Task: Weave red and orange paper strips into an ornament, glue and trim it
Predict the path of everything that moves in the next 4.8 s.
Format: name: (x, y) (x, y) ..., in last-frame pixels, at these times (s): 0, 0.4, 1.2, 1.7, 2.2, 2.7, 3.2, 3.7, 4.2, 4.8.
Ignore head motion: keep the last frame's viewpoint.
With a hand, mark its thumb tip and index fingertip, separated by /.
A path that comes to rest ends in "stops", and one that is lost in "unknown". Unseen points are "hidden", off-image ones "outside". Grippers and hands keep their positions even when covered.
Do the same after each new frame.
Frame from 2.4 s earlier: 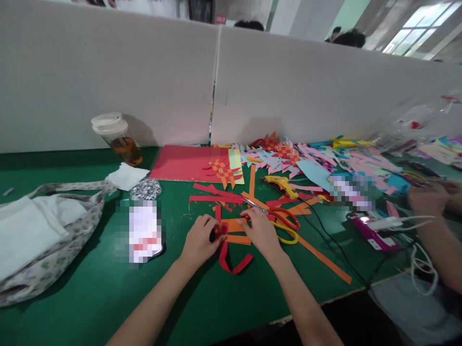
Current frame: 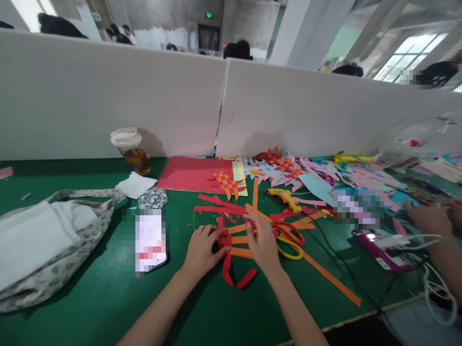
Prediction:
left hand: (228, 248)/(227, 230) (227, 246)/(226, 231) (226, 245)/(227, 234) (227, 244)/(227, 234) (229, 245)/(216, 213) (226, 249)/(227, 232) (217, 242)/(226, 229) (222, 247)/(227, 230) stops
right hand: (250, 224)/(245, 211) (239, 244)/(231, 232) (229, 226)/(233, 228) (227, 216)/(230, 219) (241, 241)/(238, 240) (254, 243)/(258, 236) (250, 255)/(256, 238) (245, 257)/(256, 255) (248, 253)/(252, 252) (246, 251)/(244, 234)

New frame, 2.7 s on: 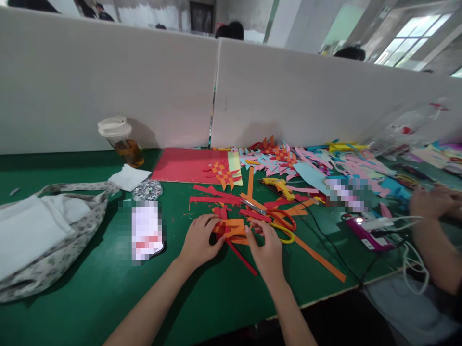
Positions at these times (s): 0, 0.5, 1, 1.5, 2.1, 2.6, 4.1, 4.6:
left hand: (222, 235)/(223, 220) (213, 229)/(222, 217) (218, 234)/(223, 218) (220, 236)/(222, 219) (219, 234)/(224, 220) (219, 236)/(225, 220) (215, 229)/(221, 220) (211, 223)/(213, 224)
right hand: (249, 229)/(252, 223) (245, 240)/(251, 225) (239, 243)/(250, 241) (243, 239)/(247, 237) (241, 236)/(239, 221) (232, 232)/(226, 220) (227, 247)/(224, 234) (244, 242)/(245, 230)

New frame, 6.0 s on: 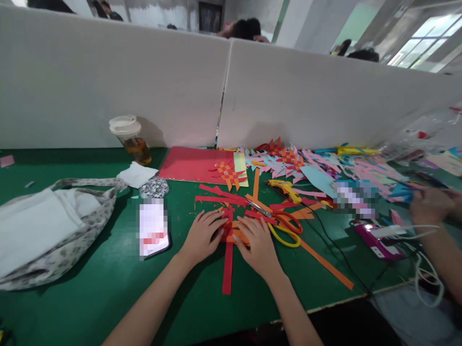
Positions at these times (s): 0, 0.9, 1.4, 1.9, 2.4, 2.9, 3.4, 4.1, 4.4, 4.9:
left hand: (219, 231)/(230, 221) (222, 233)/(228, 231) (225, 228)/(221, 210) (213, 227)/(218, 220) (224, 231)/(222, 230) (227, 233)/(223, 231) (228, 234)/(225, 222) (225, 230)/(224, 219) (222, 225)/(224, 225) (220, 222)/(223, 221)
right hand: (236, 235)/(234, 222) (240, 243)/(233, 228) (240, 226)/(234, 223) (234, 226)/(232, 232) (243, 229)/(242, 219) (250, 231)/(245, 220) (239, 235)/(244, 237) (231, 229)/(232, 226) (232, 233)/(228, 227) (250, 227)/(253, 208)

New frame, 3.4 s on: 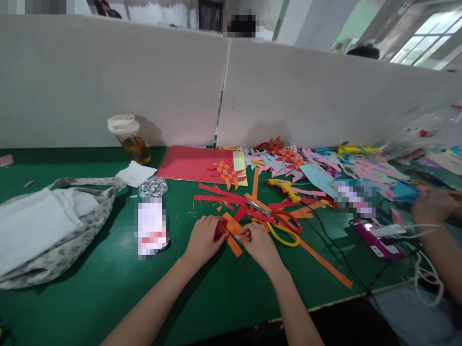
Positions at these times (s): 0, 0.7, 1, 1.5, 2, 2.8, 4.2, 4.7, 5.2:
red paper strip: hidden hidden hidden hidden hidden hidden (268, 220) (276, 217) (245, 219)
left hand: (227, 233)/(224, 222) (224, 230)/(223, 218) (221, 224)/(223, 224) (218, 222)/(222, 220) (219, 221)/(222, 220) (225, 229)/(225, 223) (222, 234)/(228, 223) stops
right hand: (238, 235)/(243, 237) (230, 228)/(231, 226) (230, 233)/(227, 226) (249, 227)/(252, 208) (245, 234)/(236, 222) (266, 261)/(259, 254) (263, 216)/(266, 218) (272, 213)/(275, 215) (252, 221)/(249, 226)

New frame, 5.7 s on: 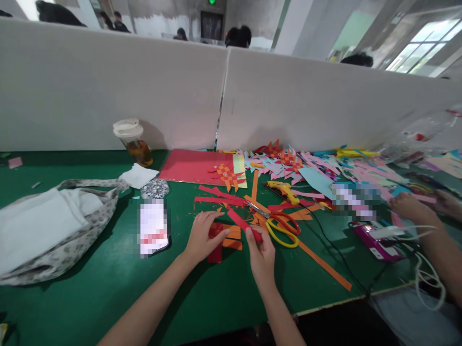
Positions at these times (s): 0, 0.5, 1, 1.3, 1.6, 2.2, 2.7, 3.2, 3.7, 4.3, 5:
red paper strip: (245, 226) (241, 224) (266, 227) (261, 223) (256, 247) (263, 238) stops
left hand: (227, 230)/(225, 217) (220, 225)/(224, 220) (228, 237)/(223, 221) (228, 235)/(224, 221) (218, 226)/(223, 222) (220, 229)/(223, 226) (218, 226)/(222, 227) (213, 226)/(221, 224) (222, 236)/(221, 233) (212, 232)/(221, 233) (216, 240)/(221, 231)
right hand: (248, 231)/(248, 229) (247, 228)/(246, 229) (274, 238)/(278, 236) (268, 227)/(271, 224) (248, 216)/(252, 223) (228, 221)/(232, 228) (234, 235)/(232, 237) (237, 244)/(241, 244) (229, 235)/(230, 239) (230, 243)/(230, 239) (232, 232)/(231, 235)

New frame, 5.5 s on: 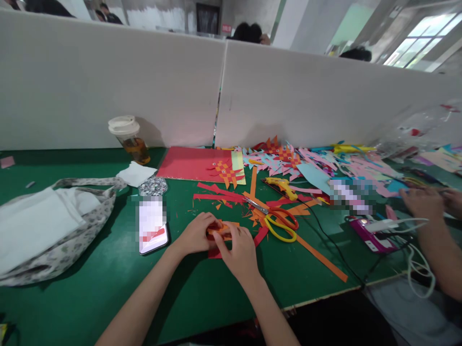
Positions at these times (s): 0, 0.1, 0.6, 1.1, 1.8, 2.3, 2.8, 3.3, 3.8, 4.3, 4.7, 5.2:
red paper strip: (260, 235) (260, 235) (256, 241) (258, 244) (280, 229) (230, 234) (224, 229) (230, 221) (227, 222) stops
left hand: (217, 240)/(221, 230) (220, 239)/(220, 230) (220, 237)/(220, 230) (220, 237)/(219, 230) (220, 238)/(219, 230) (220, 237)/(220, 229) (219, 237)/(219, 229) (220, 237)/(220, 228) (220, 237)/(220, 228) (220, 238)/(220, 229) (222, 236)/(220, 229) (216, 221)/(219, 212)
right hand: (218, 234)/(223, 224) (219, 235)/(220, 225) (256, 231)/(269, 234) (257, 237)/(266, 238) (277, 229)/(279, 222) (233, 230)/(226, 224) (228, 231)/(225, 210) (230, 224)/(227, 219) (232, 221)/(225, 212) (230, 224)/(228, 213) (231, 234)/(224, 224) (230, 235)/(225, 228)

